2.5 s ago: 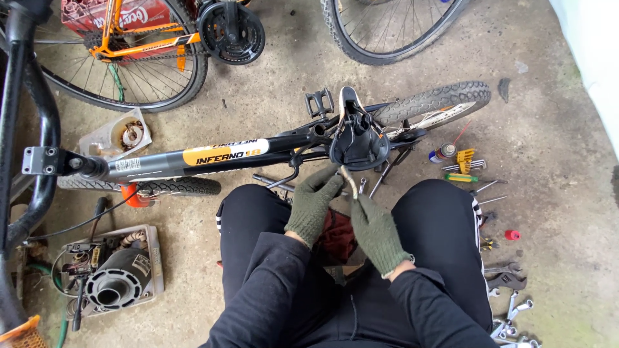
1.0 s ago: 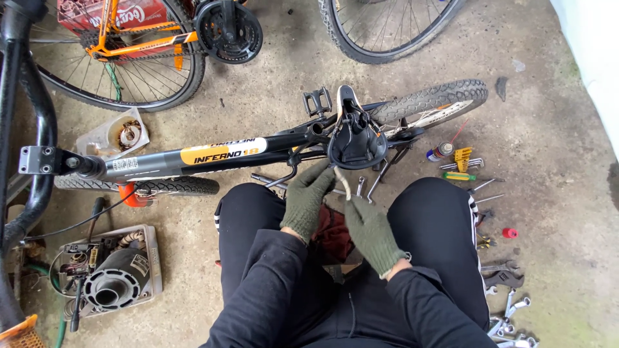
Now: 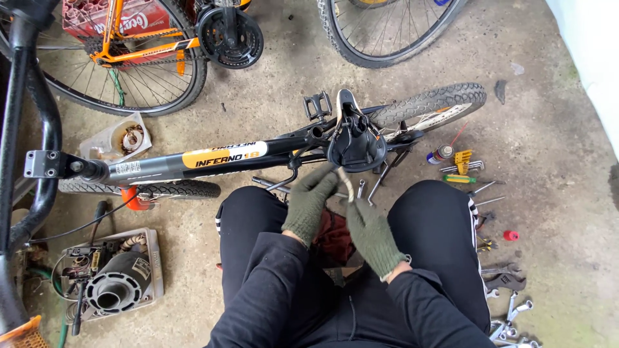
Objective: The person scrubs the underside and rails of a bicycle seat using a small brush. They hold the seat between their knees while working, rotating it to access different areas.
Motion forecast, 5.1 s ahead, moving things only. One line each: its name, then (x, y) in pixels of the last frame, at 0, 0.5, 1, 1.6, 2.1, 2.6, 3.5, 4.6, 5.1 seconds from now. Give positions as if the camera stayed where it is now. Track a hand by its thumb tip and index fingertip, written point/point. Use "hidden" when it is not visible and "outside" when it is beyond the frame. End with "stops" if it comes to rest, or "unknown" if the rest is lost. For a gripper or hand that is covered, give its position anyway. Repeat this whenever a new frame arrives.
small cream and green toothbrush: (350, 191) (351, 189) (348, 193) (345, 195) (352, 187) (350, 191) (376, 168) (381, 159) (383, 156)
black bicycle saddle: (355, 137) (355, 137) (355, 137) (355, 137) (355, 137) (355, 137) (355, 137) (344, 129) (341, 130)
small metal clamp piece: hidden hidden hidden hidden (339, 177) (335, 175) (368, 169) stops
left hand: (336, 177)/(333, 166) (339, 178)/(335, 168) (334, 176)/(329, 167) (334, 177)/(330, 168) (337, 180)/(332, 170) (331, 177)/(328, 166) (361, 180)/(367, 160) (343, 140)/(342, 112) (344, 140)/(347, 114)
right hand: (348, 210)/(349, 211) (350, 208)/(349, 208) (345, 212)/(344, 214) (341, 213)/(338, 209) (348, 205)/(346, 200) (347, 212)/(348, 203) (368, 181)/(357, 182) (358, 169)/(362, 166) (369, 175)/(365, 162)

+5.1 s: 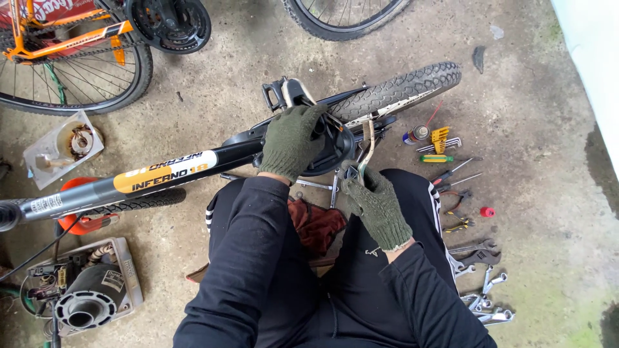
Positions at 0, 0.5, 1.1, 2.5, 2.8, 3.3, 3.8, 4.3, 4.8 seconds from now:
small cream and green toothbrush: (366, 159) (393, 169) (365, 209) (370, 210) (365, 212) (362, 211) (357, 227) (355, 227) (372, 215)
black bicycle saddle: (315, 133) (326, 146) (346, 254) (342, 274) (341, 274) (341, 275) (342, 278) (340, 273) (339, 273)
small metal clamp piece: (351, 173) (374, 175) hidden hidden hidden hidden hidden hidden hidden
left hand: (321, 139)/(323, 107) (326, 165)/(333, 125) (343, 258)/(352, 207) (320, 261)/(319, 244) (320, 257)/(315, 243) (321, 261)/(320, 244) (320, 260)/(317, 243) (312, 255)/(314, 239) (319, 253)/(315, 238)
right hand: (350, 185)/(346, 167) (353, 180)/(373, 171) (356, 231)/(366, 206) (362, 242)/(370, 214) (359, 239)/(366, 212) (355, 233)/(363, 210) (361, 249)/(357, 224) (363, 248)/(358, 225) (372, 235)/(368, 217)

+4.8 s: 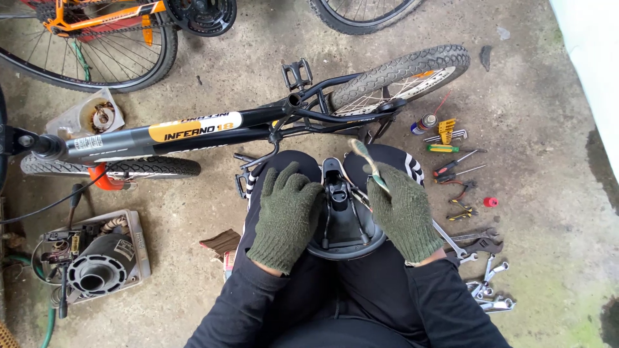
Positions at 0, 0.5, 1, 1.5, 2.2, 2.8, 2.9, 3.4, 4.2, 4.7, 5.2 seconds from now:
small cream and green toothbrush: (373, 168) (374, 173) (372, 161) (361, 181) (356, 176) (359, 173) (359, 174) (362, 170) (366, 183) (384, 140) (370, 84)
black bicycle saddle: (342, 213) (343, 213) (343, 211) (342, 211) (346, 212) (345, 211) (345, 211) (346, 211) (346, 216) (351, 165) (339, 109)
left hand: (324, 202)/(321, 190) (325, 201)/(322, 190) (323, 197)/(323, 181) (324, 200)/(322, 188) (325, 200)/(322, 190) (328, 195)/(324, 183) (327, 198)/(325, 189) (326, 201)/(327, 185) (329, 210)/(321, 183) (334, 159)/(330, 160) (332, 121)/(326, 111)
right hand: (372, 187)/(370, 170) (369, 192)/(378, 173) (370, 182)/(374, 170) (361, 199)/(365, 184) (360, 199)/(361, 180) (358, 196)/(360, 178) (359, 197)/(358, 178) (358, 192)/(361, 177) (349, 200)/(361, 186) (380, 157)/(382, 134) (357, 100)/(364, 89)

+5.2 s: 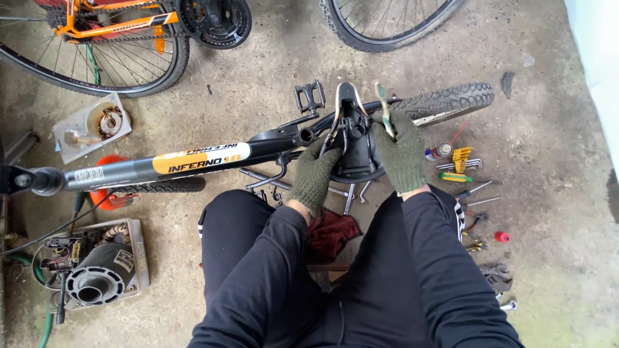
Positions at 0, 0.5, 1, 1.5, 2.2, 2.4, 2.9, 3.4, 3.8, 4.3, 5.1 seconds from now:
small cream and green toothbrush: (385, 111) (358, 121) (365, 125) (418, 168) (270, 190) (209, 156) (206, 139) (209, 141) (209, 138) (225, 125) (287, 120)
black bicycle saddle: (350, 137) (337, 133) (342, 132) (321, 139) stops
left hand: (342, 151)/(336, 136) (350, 155)/(337, 156) (332, 150)/(325, 156) (318, 199)/(329, 197) (278, 204)/(277, 187) (213, 167)/(216, 151) (212, 141)/(218, 133) (213, 147)/(223, 138) (214, 144)/(221, 135) (234, 136)/(222, 107) (294, 127)/(297, 95)
right hand: (370, 127)/(378, 116) (358, 118)/(364, 115) (364, 133)/(370, 124) (386, 168)/(390, 174) (285, 230)/(294, 225) (299, 225)/(304, 217) (278, 216)/(287, 216) (278, 203)/(283, 204) (284, 195)/(287, 195) (293, 192)/(296, 195) (312, 130)/(310, 112)

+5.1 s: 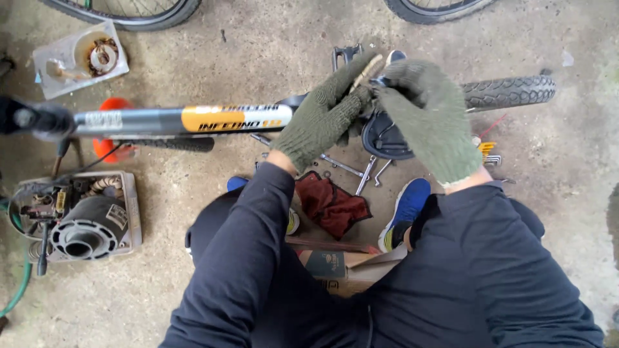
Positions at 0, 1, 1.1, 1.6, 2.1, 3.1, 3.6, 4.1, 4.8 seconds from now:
small cream and green toothbrush: (357, 82) (350, 107) (345, 109) (359, 104) (374, 98) (376, 78) (385, 60) (401, 59) (394, 56)
small round metal clamp washer: (378, 83) (366, 80) (359, 84) (358, 85) (386, 63) (377, 35) (367, 34) (380, 43) (373, 35)
left hand: (367, 92)/(374, 52) (360, 92)/(365, 73) (353, 100)/(356, 76) (353, 97)/(362, 83) (388, 65)/(396, 73) (377, 50)/(377, 36) (368, 47)/(364, 28) (376, 58)/(376, 35) (368, 50)/(371, 28)
right hand: (384, 99)/(387, 77) (375, 91)/(383, 72) (367, 94)/(374, 77) (363, 99)/(370, 80) (386, 90)/(384, 55) (368, 74)/(385, 45) (372, 66)/(382, 24) (397, 79)/(405, 33) (392, 80)/(397, 39)

